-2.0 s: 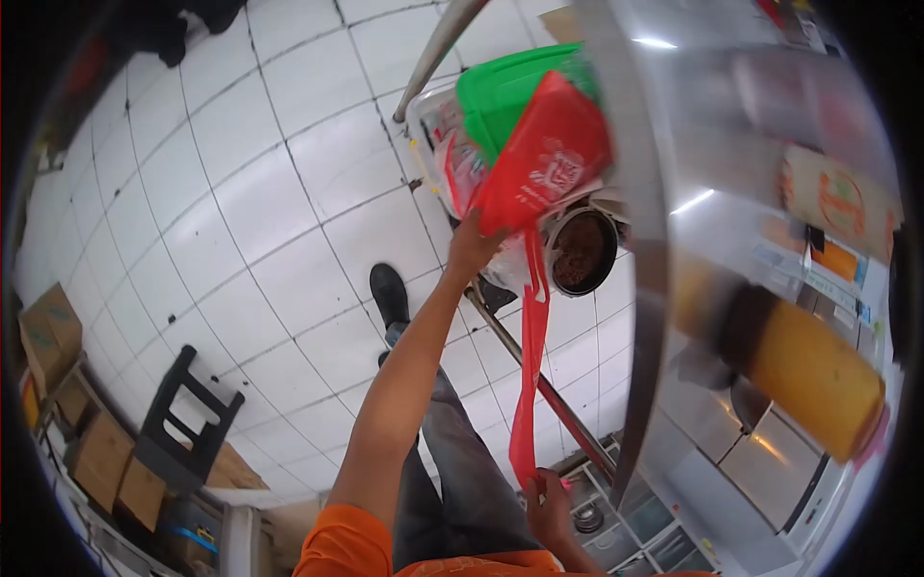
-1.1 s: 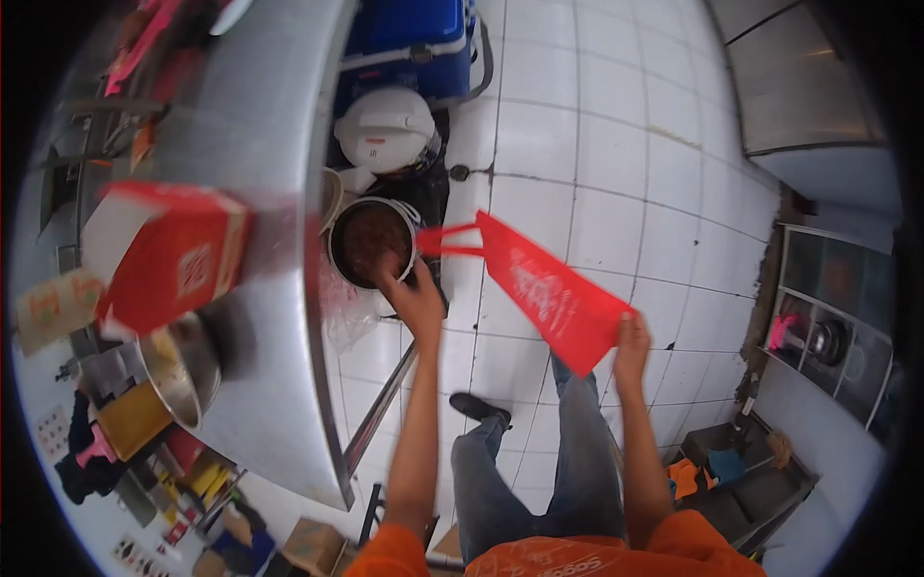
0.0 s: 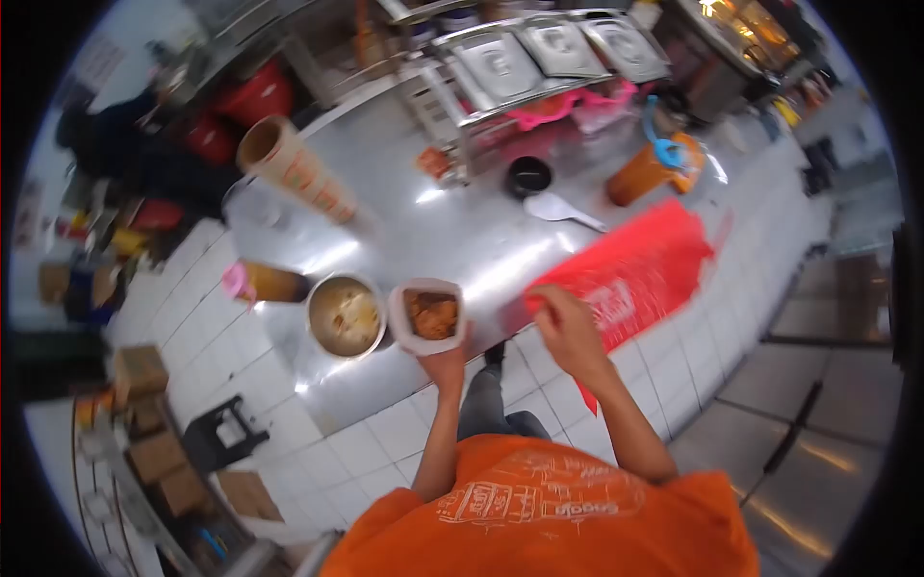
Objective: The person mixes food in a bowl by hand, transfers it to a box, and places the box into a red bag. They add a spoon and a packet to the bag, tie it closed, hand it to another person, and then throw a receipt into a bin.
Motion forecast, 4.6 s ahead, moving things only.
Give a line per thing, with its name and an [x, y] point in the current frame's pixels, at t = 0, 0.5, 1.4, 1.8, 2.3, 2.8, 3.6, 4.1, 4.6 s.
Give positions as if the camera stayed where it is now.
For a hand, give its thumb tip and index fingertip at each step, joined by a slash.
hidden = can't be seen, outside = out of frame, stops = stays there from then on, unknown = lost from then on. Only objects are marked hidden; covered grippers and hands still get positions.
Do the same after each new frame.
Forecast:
red tote bag: [628, 281] [599, 274] [817, 278] [820, 258] [824, 189] [832, 111] [793, 87] stops
red takeaway box with fried chicken: [430, 316] [442, 307] [798, 187] [831, 159] [822, 124] [805, 99] [800, 90] stops
left hand: [463, 330]/[408, 323] [485, 316]/[450, 299] [801, 206]/[792, 192] [831, 168]/[828, 157] [824, 132]/[820, 125] [807, 105]/[800, 92] [801, 96]/[795, 91] stops
right hand: [548, 318]/[541, 299] [684, 290]/[679, 277] [825, 234]/[821, 239] [838, 255]/[834, 262] [834, 179]/[833, 182] [826, 99]/[825, 95] [800, 85]/[797, 85] stops

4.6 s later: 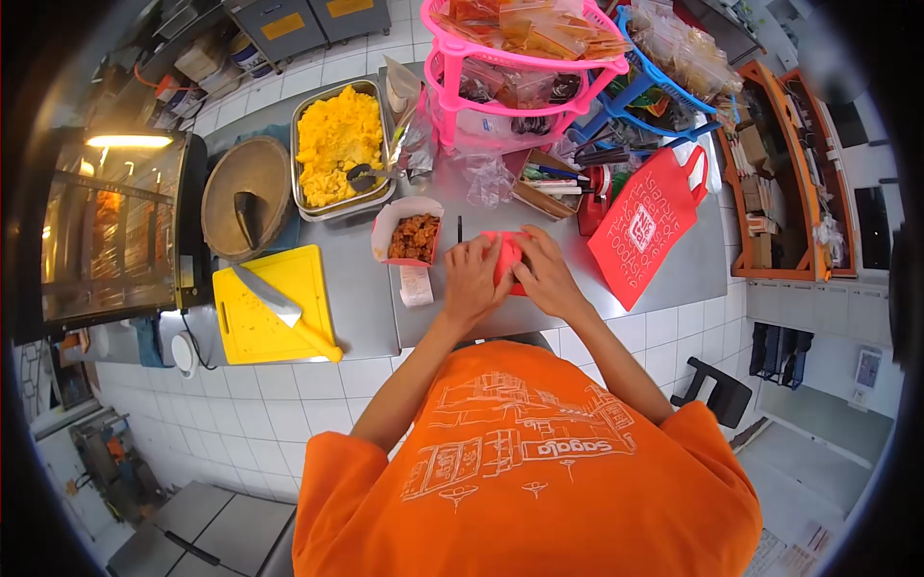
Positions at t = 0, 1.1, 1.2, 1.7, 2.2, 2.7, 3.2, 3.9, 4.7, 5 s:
left hand: [501, 266]/[498, 238] [511, 260]/[510, 249] [509, 256]/[509, 249] [511, 255]/[509, 247] [512, 254]/[510, 246] [515, 259]/[510, 251] [514, 254]/[511, 245] [514, 253]/[510, 238] [490, 256]/[486, 246] [412, 274]/[398, 272]
right hand: [517, 265]/[520, 238] [519, 276]/[528, 257] [519, 275]/[524, 260] [527, 263]/[525, 264] [528, 262]/[525, 265] [528, 260]/[525, 263] [526, 263]/[526, 260] [523, 281]/[531, 255] [520, 268]/[531, 228] [433, 209]/[427, 193]

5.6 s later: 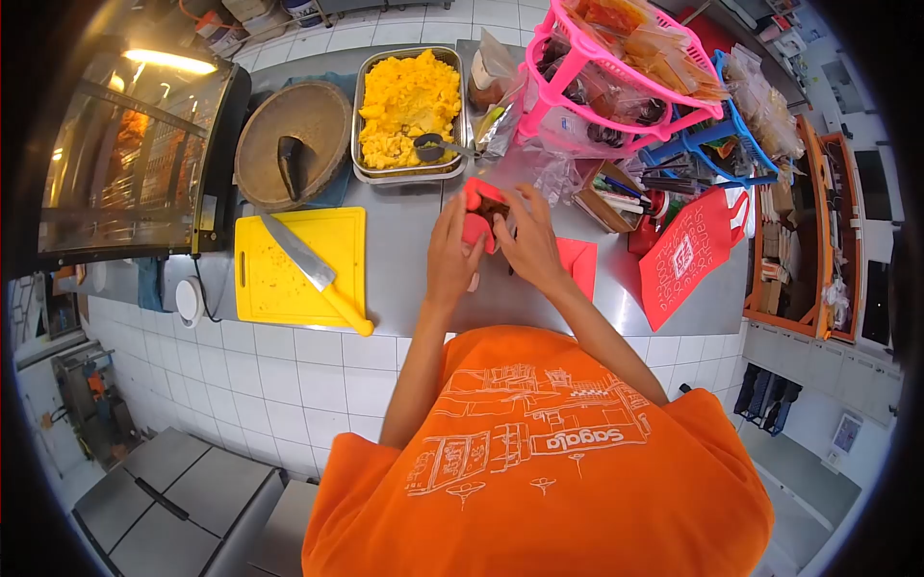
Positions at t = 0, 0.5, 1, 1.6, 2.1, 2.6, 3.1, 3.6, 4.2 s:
left hand: [481, 234]/[469, 205] [477, 232]/[470, 201] [474, 226]/[463, 201] [480, 220]/[470, 203] [479, 215]/[473, 206] [473, 210]/[471, 202] [456, 204]/[448, 192] [453, 201]/[447, 192] [463, 209]/[459, 193]
right hand: [500, 218]/[506, 197] [490, 219]/[497, 198] [491, 217]/[489, 193] [492, 209]/[491, 212] [489, 214]/[490, 216] [486, 218]/[487, 219] [480, 230]/[483, 227] [484, 228]/[480, 178] [484, 229]/[485, 182]

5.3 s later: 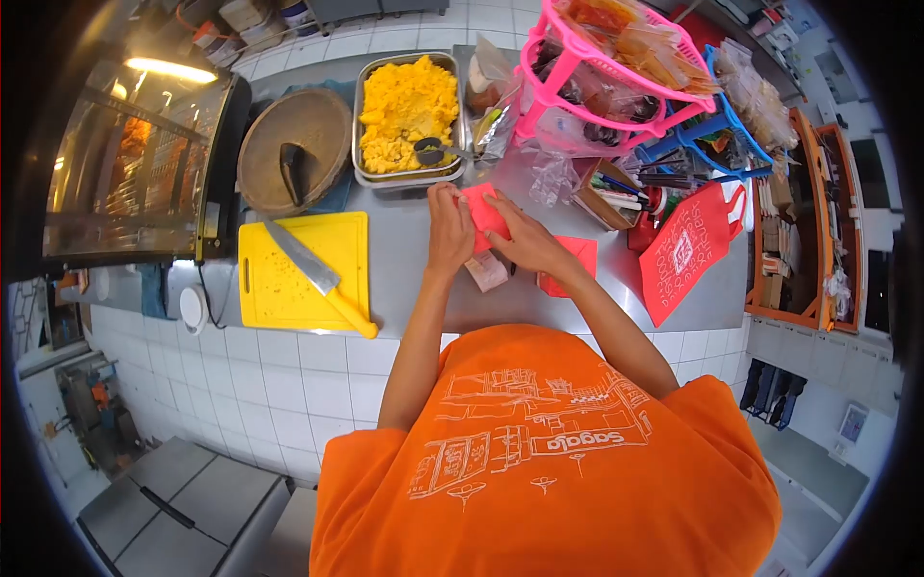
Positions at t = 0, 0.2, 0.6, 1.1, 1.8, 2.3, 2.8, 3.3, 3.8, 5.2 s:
red tote bag: [683, 251] [683, 251] [683, 251] [688, 250] [729, 269] [704, 224] [698, 291] [677, 277] [697, 260] [697, 308]
red takeaway box with chicken bites: [482, 215] [477, 218] [542, 218] [780, 315] [842, 275] [781, 277] [751, 284] stops
left hand: [463, 198]/[459, 193] [443, 211]/[439, 202] [456, 208]/[465, 199] [732, 227]/[735, 210] [756, 245]/[755, 236] [714, 242]/[721, 233] [722, 271]/[726, 262] [682, 256]/[678, 271] [657, 307]/[666, 297] [730, 309]/[724, 293]
right hand: [488, 240]/[489, 194] [494, 258]/[482, 193] [539, 261]/[536, 183] [766, 332]/[791, 301] [835, 298]/[848, 246] [773, 286]/[784, 246] [747, 302]/[750, 263] [736, 321]/[739, 295] [761, 269]/[765, 254] [733, 286]/[728, 264]

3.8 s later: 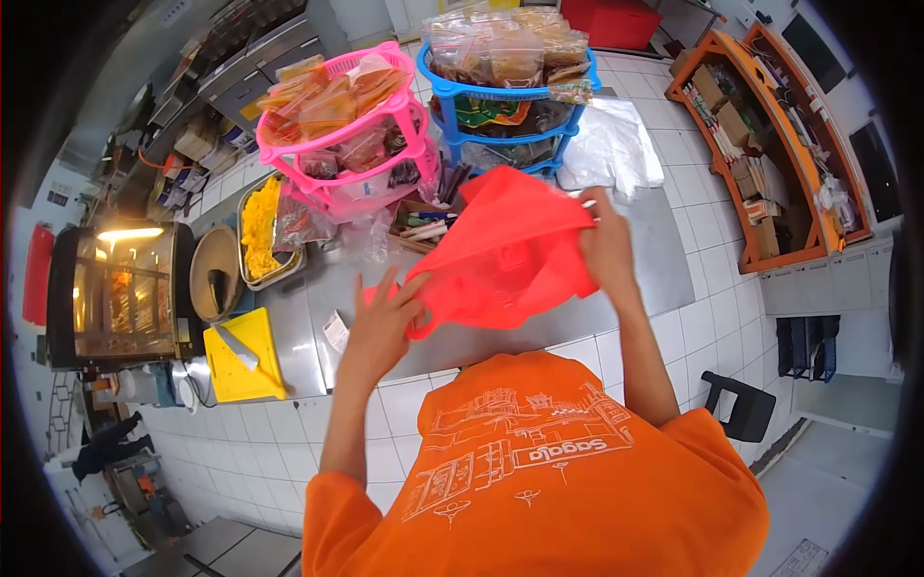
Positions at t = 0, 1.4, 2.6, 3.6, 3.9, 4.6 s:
red tote bag: [502, 257] [500, 313] [515, 326] [479, 307] [478, 315] [493, 337]
red takeaway box with chicken bites: [582, 254] [582, 254] [599, 245] [493, 312] [482, 309] hidden
left hand: [409, 331]/[412, 318] [444, 310]/[394, 299] [498, 281]/[475, 250] [465, 236]/[454, 212] [466, 255]/[454, 242] [457, 295]/[464, 282]
right hand: [586, 227]/[581, 205] [524, 271]/[522, 246] [600, 252]/[611, 204] [510, 348]/[500, 274] [497, 339]/[494, 269] [503, 360]/[478, 299]

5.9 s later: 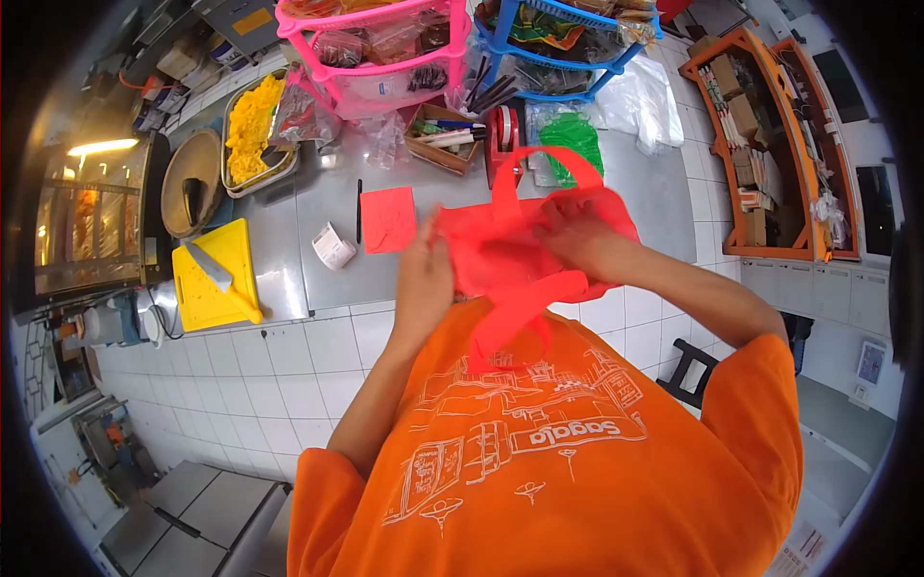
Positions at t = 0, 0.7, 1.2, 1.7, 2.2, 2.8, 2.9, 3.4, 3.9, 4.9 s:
red tote bag: [520, 257] [500, 262] [493, 258] [477, 275] [500, 298] [479, 255] [475, 259] [418, 250] [436, 277] [472, 253]
red takeaway box with fried chicken: [388, 219] [388, 219] [388, 219] [375, 219] [472, 204] [464, 239] hidden hidden hidden hidden
white paper receipt: [333, 247] [333, 247] [333, 247] [333, 247] [333, 247] [333, 247] [333, 247] [327, 246] [457, 114] [495, 109]
left hand: [461, 239]/[461, 217] [428, 273]/[429, 241] [430, 282]/[426, 256] [424, 292]/[422, 274] [478, 338]/[444, 283] [445, 296]/[401, 241] [437, 287]/[397, 236] [327, 242]/[319, 246] [438, 230]/[433, 216] [492, 271]/[475, 259]
right hand: [559, 274]/[532, 224] [520, 276]/[512, 246] [546, 268]/[520, 250] [394, 248]/[352, 201] [518, 251]/[438, 154] [466, 286]/[442, 239] [449, 286]/[431, 246] [467, 205]/[462, 175] [451, 83]/[445, 84] [523, 42]/[510, 43]

